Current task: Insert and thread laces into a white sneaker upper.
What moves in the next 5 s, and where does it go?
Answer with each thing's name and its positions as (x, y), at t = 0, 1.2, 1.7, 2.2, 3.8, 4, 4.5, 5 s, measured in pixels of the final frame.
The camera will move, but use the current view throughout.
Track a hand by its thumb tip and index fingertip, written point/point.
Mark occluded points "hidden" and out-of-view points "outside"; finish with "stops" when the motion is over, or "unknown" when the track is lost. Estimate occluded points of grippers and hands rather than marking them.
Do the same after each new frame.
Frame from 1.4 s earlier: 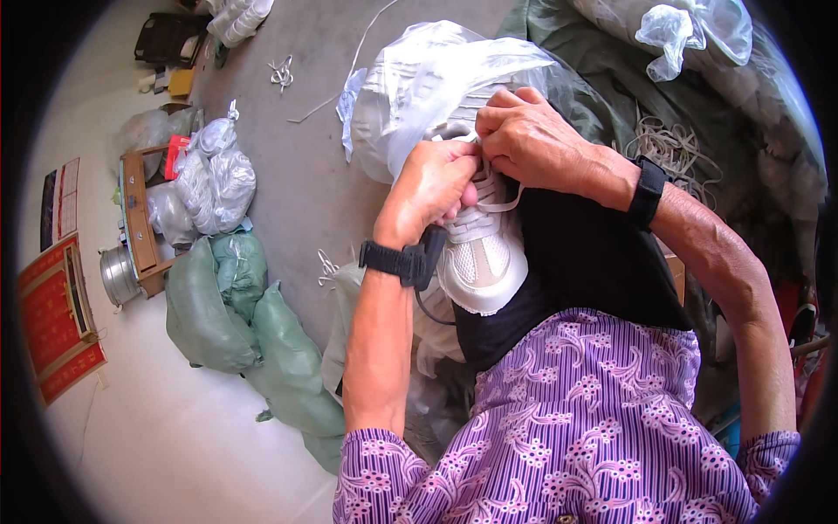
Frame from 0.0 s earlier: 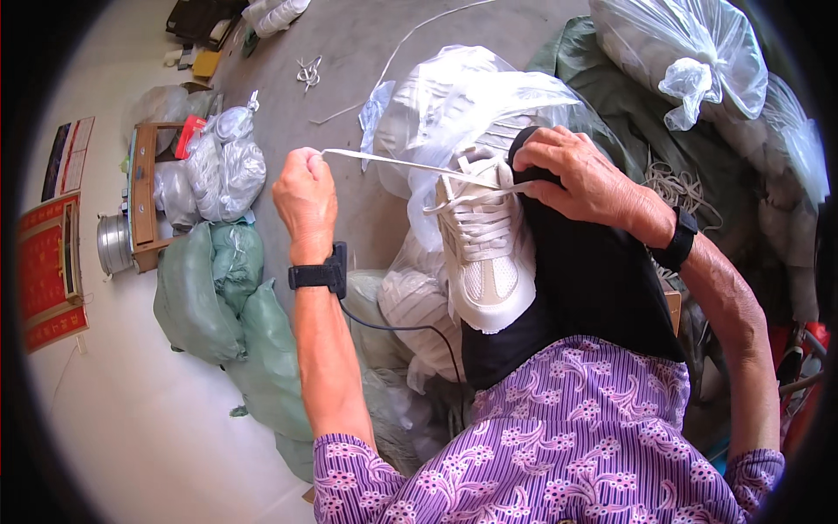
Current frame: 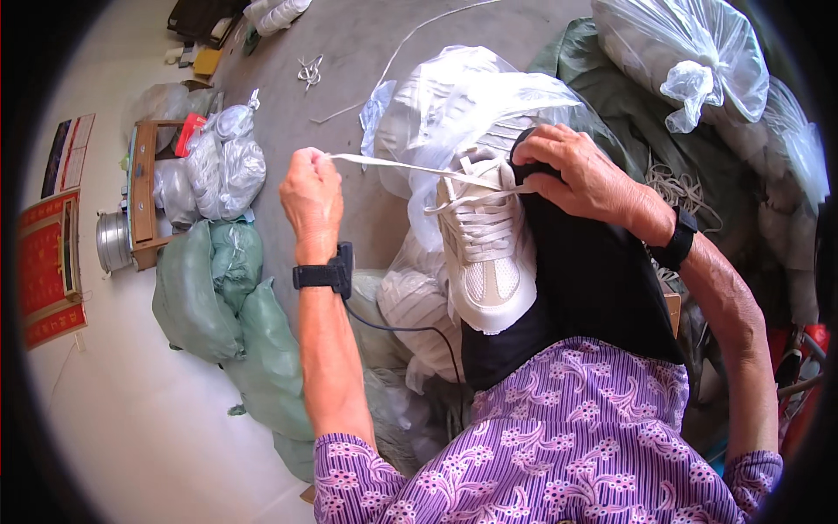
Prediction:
white shoelace: (469, 191) (488, 224) (487, 228) (489, 207) stops
left hand: (326, 158)/(321, 156) (450, 173)/(459, 157) (457, 173)/(459, 166) (450, 176)/(450, 174) (349, 203)/(368, 207) (367, 200)/(377, 195) (368, 185)/(388, 178) (433, 183)/(441, 188)
right hand: (534, 180)/(528, 170) (475, 184)/(468, 181) (482, 189)/(481, 183) (535, 175)/(539, 166) (550, 160)/(555, 161) (534, 172)/(538, 165) (516, 176)/(523, 174) (524, 172)/(526, 169)

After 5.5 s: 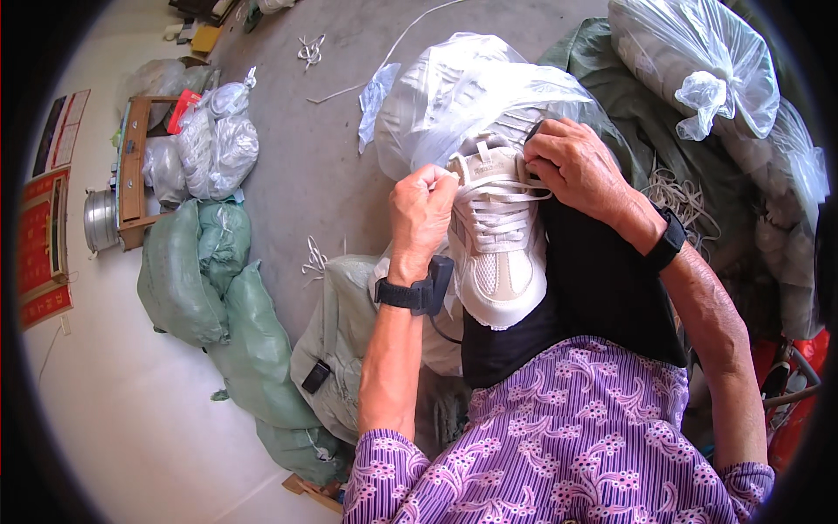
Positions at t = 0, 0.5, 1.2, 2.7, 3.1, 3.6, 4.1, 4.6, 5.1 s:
left hand: (451, 176)/(454, 186) (448, 178)/(451, 191) (446, 176)/(452, 182) (440, 174)/(441, 173) (441, 170)/(441, 168) (434, 161)/(434, 161) (507, 168)/(512, 164) (510, 176)/(512, 172) (498, 166)/(492, 162)
right hand: (538, 163)/(537, 160) (492, 149)/(488, 151) (487, 163)/(483, 161) (476, 169)/(475, 167) (536, 142)/(534, 142) (526, 136)/(524, 137) (540, 165)/(539, 166) (543, 168)/(542, 168) (539, 177)/(534, 173)

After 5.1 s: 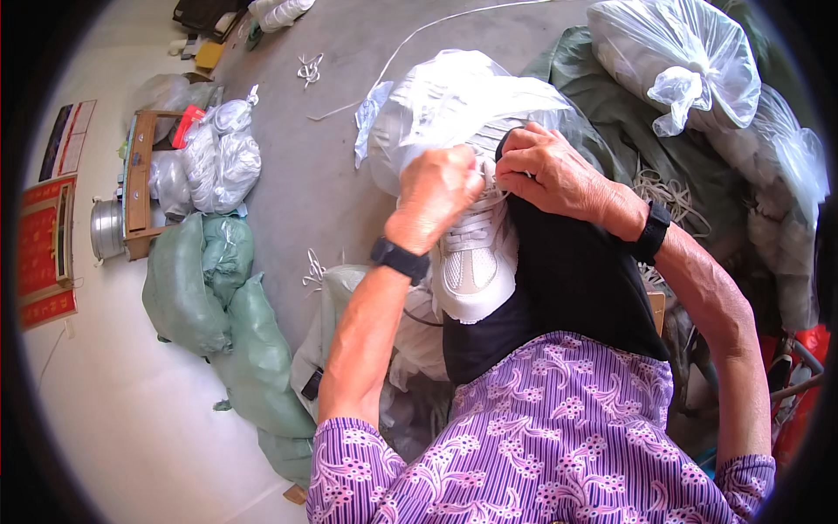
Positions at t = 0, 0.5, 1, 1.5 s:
left hand: (473, 172)/(469, 170) (422, 161)/(417, 161) (422, 178)/(434, 195) (429, 179)/(437, 194)
right hand: (511, 180)/(506, 177) (506, 176)/(509, 175) (501, 138)/(506, 134) (496, 186)/(497, 179)

